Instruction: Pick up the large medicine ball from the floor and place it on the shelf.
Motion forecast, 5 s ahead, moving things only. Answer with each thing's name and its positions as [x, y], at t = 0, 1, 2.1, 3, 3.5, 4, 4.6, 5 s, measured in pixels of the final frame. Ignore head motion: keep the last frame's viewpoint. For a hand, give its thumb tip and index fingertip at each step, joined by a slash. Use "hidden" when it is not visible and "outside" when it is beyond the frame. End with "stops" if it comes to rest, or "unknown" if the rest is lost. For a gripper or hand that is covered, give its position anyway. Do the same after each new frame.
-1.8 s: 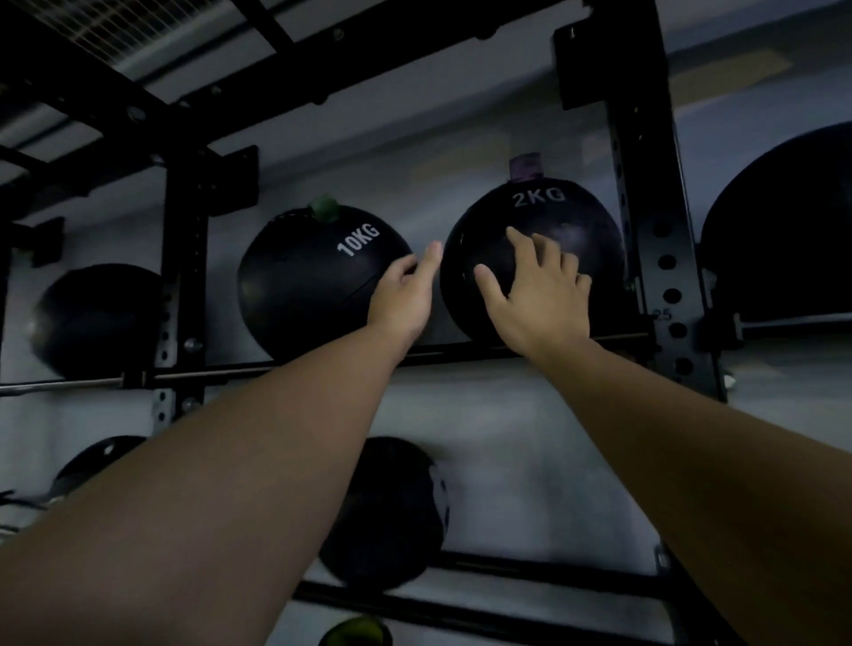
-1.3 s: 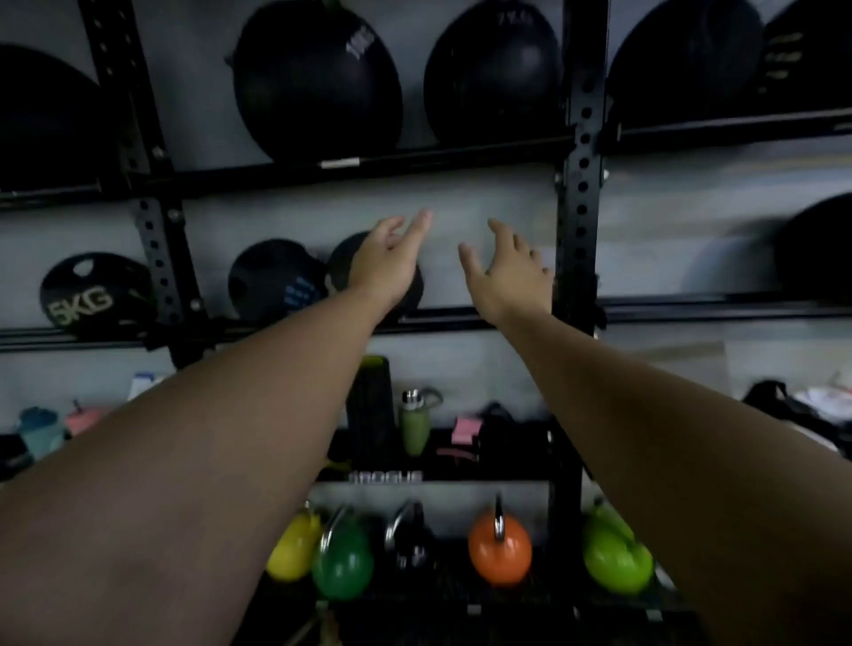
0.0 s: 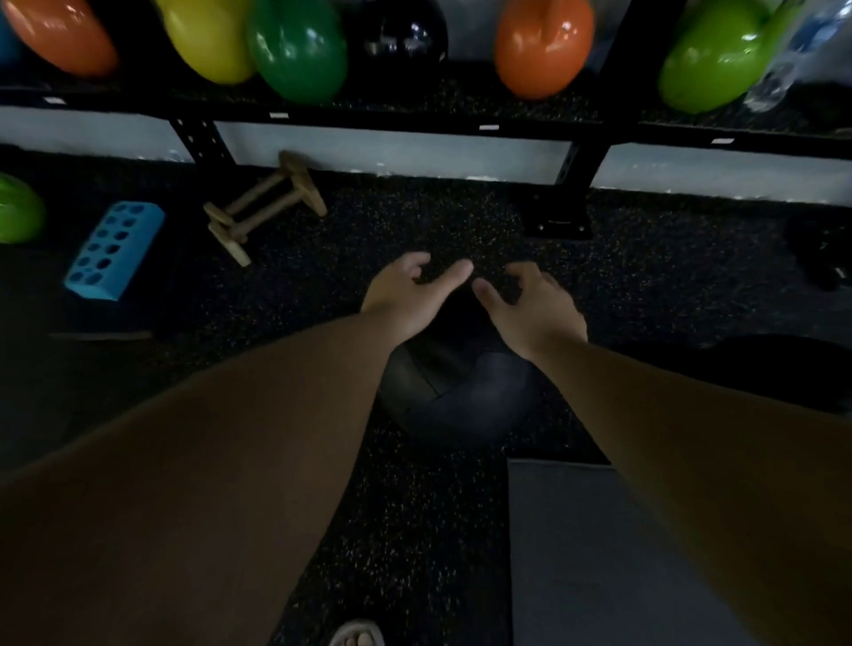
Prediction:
large black medicine ball: [459, 366] [458, 364] [426, 83] hidden hidden hidden hidden hidden
left hand: [472, 258]/[437, 254] [371, 340]/[384, 370] [284, 65]/[324, 151] unknown
right hand: [474, 276]/[506, 266] [445, 320]/[488, 286] outside unknown

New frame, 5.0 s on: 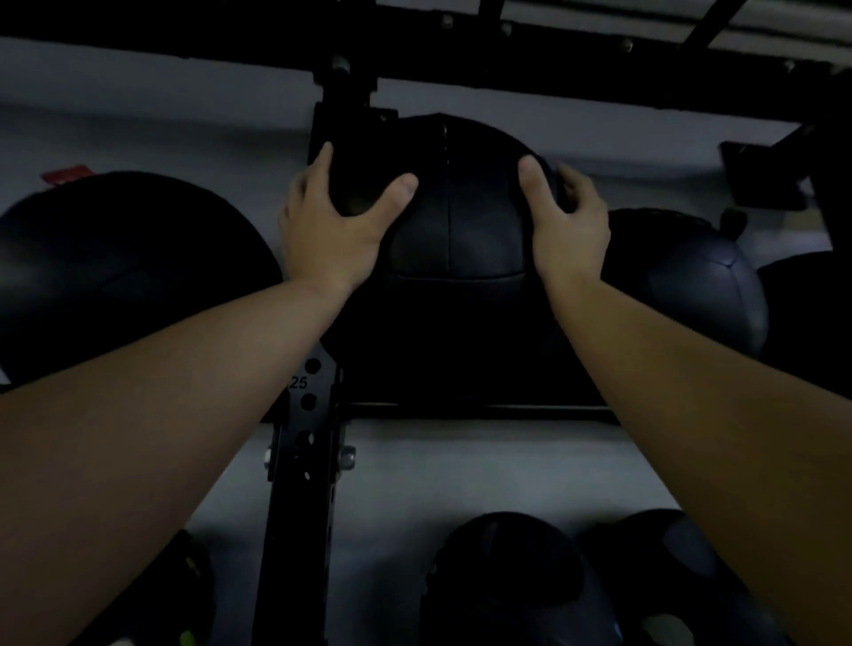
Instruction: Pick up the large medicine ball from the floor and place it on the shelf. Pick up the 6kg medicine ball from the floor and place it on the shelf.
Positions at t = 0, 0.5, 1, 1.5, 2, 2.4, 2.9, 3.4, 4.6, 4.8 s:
large black medicine ball: [449, 260] [455, 264] [455, 270] [452, 270] [463, 286] [466, 299] [472, 302] [461, 290] stops
black 10kg medicine ball with green tab: [675, 290] [675, 290] [675, 290] [675, 290] [694, 305] stops
left hand: [412, 179]/[328, 147] [453, 183]/[360, 144] [462, 184]/[369, 145] [474, 234]/[381, 162] [510, 232]/[431, 184] [474, 252]/[413, 218] [520, 243]/[449, 216] outside/[765, 358] unknown
right hand: [530, 159]/[549, 167] [546, 176]/[543, 186] [546, 180]/[542, 190] [572, 228]/[565, 216] [635, 215]/[626, 206] [564, 246]/[562, 232] [561, 242]/[575, 223] outside unknown

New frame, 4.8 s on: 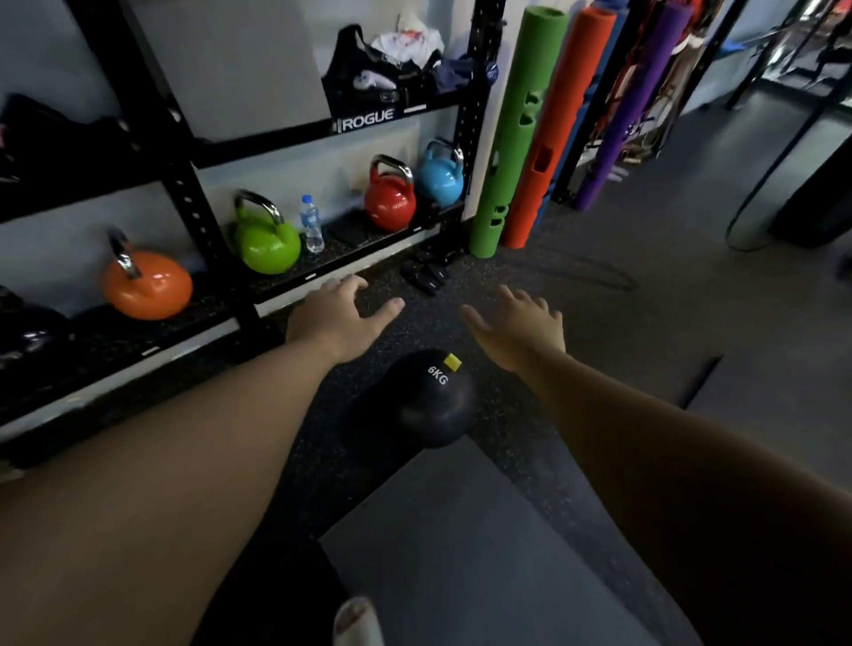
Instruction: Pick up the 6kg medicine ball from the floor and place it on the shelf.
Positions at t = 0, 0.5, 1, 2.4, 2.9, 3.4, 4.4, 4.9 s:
black 6kg medicine ball with yellow tab: [431, 397] [431, 397] [429, 394] [422, 379] [371, 234] outside outside outside
left hand: [404, 297]/[368, 292] [418, 333]/[396, 332] [394, 367]/[382, 383] [369, 396]/[387, 388] [290, 251]/[323, 241] outside unknown
right hand: [463, 305]/[492, 289] [432, 330]/[446, 318] [415, 370]/[425, 348] [412, 354]/[411, 330] [372, 202]/[370, 167] outside outside outside

